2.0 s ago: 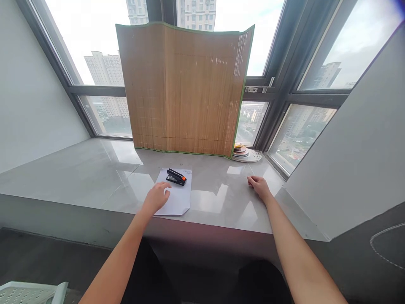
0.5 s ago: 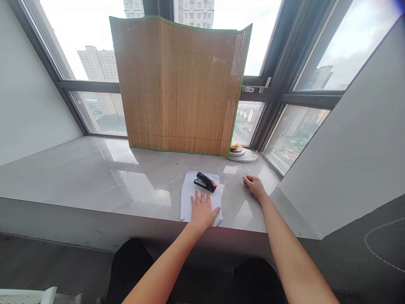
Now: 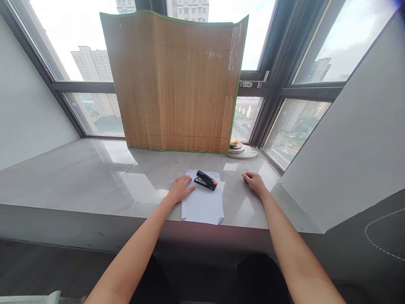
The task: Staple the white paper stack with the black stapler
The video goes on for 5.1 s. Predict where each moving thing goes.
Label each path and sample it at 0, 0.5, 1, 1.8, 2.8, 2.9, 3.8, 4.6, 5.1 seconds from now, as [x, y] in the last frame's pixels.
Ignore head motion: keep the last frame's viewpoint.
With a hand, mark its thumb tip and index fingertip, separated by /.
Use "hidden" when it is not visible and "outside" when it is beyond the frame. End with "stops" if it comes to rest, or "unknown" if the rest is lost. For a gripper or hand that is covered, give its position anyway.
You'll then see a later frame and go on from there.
left hand: [193, 186]/[192, 180] [194, 187]/[193, 181] [194, 187]/[191, 181] [195, 187]/[190, 177] [188, 180]/[190, 175] [185, 177]/[187, 173] [169, 173]/[174, 171] unknown
right hand: [242, 174]/[246, 182] [207, 187]/[207, 177] [212, 181]/[210, 174] [221, 180]/[217, 183] [208, 182]/[205, 175] [207, 183]/[204, 177] [201, 179]/[200, 174] [170, 181]/[170, 184] [173, 178]/[169, 182]

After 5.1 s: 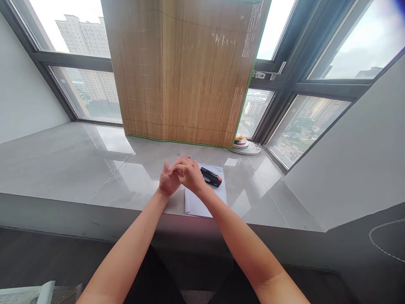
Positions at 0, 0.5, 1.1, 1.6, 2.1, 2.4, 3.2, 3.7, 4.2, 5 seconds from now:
black stapler with orange button: [211, 177] [211, 177] [211, 177] [211, 177] [211, 177] [209, 176] [212, 170] stops
small strip of metal staples: [178, 155] [178, 155] [178, 155] [178, 155] [179, 156] [184, 153] [200, 163] [199, 164] [199, 165] hidden
left hand: [167, 158]/[186, 157] [160, 160]/[169, 161] [163, 159]/[167, 160] [178, 160]/[183, 153] [177, 157]/[181, 156] [185, 155]/[184, 155] [203, 165]/[203, 163] [203, 168]/[204, 164] [200, 168]/[201, 164] [198, 167]/[198, 163]
right hand: [178, 170]/[173, 174] [236, 157]/[237, 158] [240, 162]/[238, 160] [234, 160]/[230, 160] [219, 162]/[217, 163] [209, 179]/[205, 172] [213, 171]/[208, 167] stops

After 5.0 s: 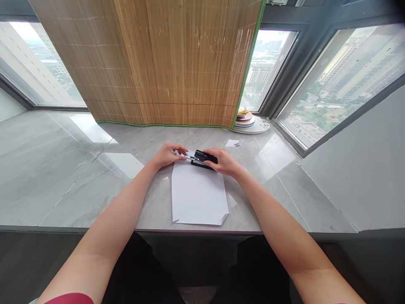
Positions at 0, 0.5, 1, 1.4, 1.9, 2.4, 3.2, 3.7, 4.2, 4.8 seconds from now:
black stapler with orange button: [204, 160] [203, 161] [224, 142] [229, 148] [223, 153] [218, 153] [215, 152] [214, 152] [213, 153] [218, 149]
left hand: [188, 160]/[189, 153] [195, 168]/[197, 155] [193, 151]/[193, 148] [190, 152]/[190, 153] [187, 151]/[188, 153] [207, 170]/[214, 161] stops
right hand: [205, 162]/[200, 155] [201, 163]/[195, 158] [225, 142]/[222, 135] [230, 146]/[226, 141] [223, 152]/[218, 149] [216, 151]/[209, 147] [213, 152]/[206, 149] [214, 152]/[206, 151] [214, 153]/[208, 153] [218, 148]/[212, 144]

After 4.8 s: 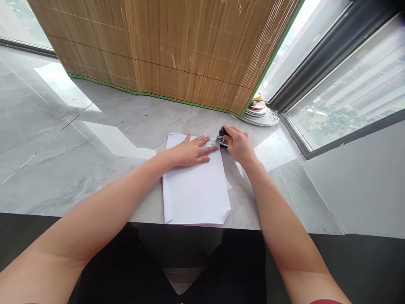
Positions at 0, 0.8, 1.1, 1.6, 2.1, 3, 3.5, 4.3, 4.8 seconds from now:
black stapler with orange button: [225, 137] [227, 128] [202, 149] [207, 155] [234, 159] [251, 164] [251, 164] [184, 155] [168, 155]
white paper stack: [196, 178] [191, 180] [185, 176] [195, 177] [221, 180] [241, 184] [241, 184] [170, 175] [160, 180]
left hand: [210, 159]/[218, 149] [207, 154]/[212, 141] [169, 119]/[176, 120] [166, 120]/[171, 122] [171, 122]/[173, 126] [170, 123]/[173, 127] [172, 122]/[173, 126] [132, 107]/[128, 110] [135, 109]/[132, 110]
right hand: [226, 136]/[219, 130] [227, 133]/[228, 128] [205, 154]/[206, 149] [212, 162]/[216, 159] [236, 166]/[241, 163] [263, 142]/[266, 151] [258, 140]/[258, 144] [190, 134]/[185, 127] [176, 129]/[175, 125]

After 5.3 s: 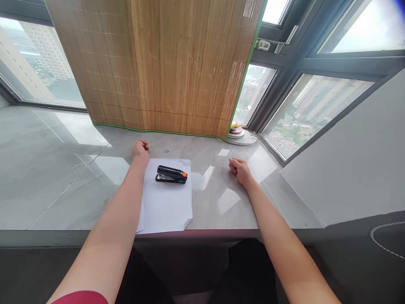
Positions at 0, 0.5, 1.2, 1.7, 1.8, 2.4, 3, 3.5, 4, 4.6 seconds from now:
black stapler with orange button: [171, 175] [171, 175] [171, 175] [171, 175] [171, 175] [171, 175] [171, 175] [172, 174] [195, 177] [202, 177]
white paper stack: [166, 195] [166, 195] [166, 195] [166, 195] [166, 195] [166, 195] [166, 195] [167, 195] [193, 196] [199, 195]
left hand: [146, 141]/[143, 143] [146, 142]/[141, 143] [130, 137]/[133, 133] [136, 135]/[143, 131] [138, 133]/[147, 132] [146, 131]/[156, 133] [152, 134]/[157, 136] [174, 172]/[176, 166] [194, 177]/[201, 170] [201, 175]/[209, 172]
right hand: [229, 160]/[236, 168] [256, 152]/[257, 161] [259, 153]/[246, 147] [255, 154]/[249, 151] [254, 154]/[248, 151] [251, 155]/[246, 153] [243, 156]/[242, 160] [230, 161]/[238, 168] [229, 162]/[237, 168] [216, 166]/[216, 167]

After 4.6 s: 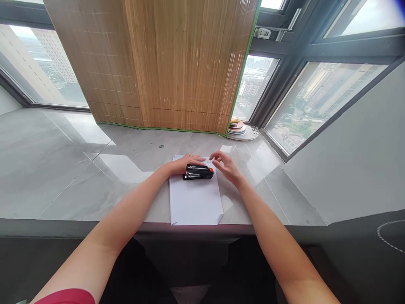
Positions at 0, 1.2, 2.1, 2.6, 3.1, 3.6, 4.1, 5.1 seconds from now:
black stapler with orange button: [199, 172] [201, 167] [200, 167] [201, 167] [201, 164] [192, 164] [200, 165] [204, 171]
small strip of metal staples: hidden hidden hidden hidden hidden [171, 162] [161, 157] [170, 163]
left hand: [199, 171]/[207, 168] [183, 150]/[189, 151] [186, 175]/[184, 166] [186, 175]/[185, 167] [162, 148]/[173, 149] [169, 151]/[181, 156] [157, 149]/[164, 146] [156, 145]/[178, 161]
right hand: [212, 161]/[212, 162] [217, 162]/[210, 152] [219, 167]/[214, 170] [202, 172]/[201, 163] [204, 166]/[201, 161] [200, 173]/[190, 170] [201, 168]/[201, 161] [175, 162]/[169, 164]

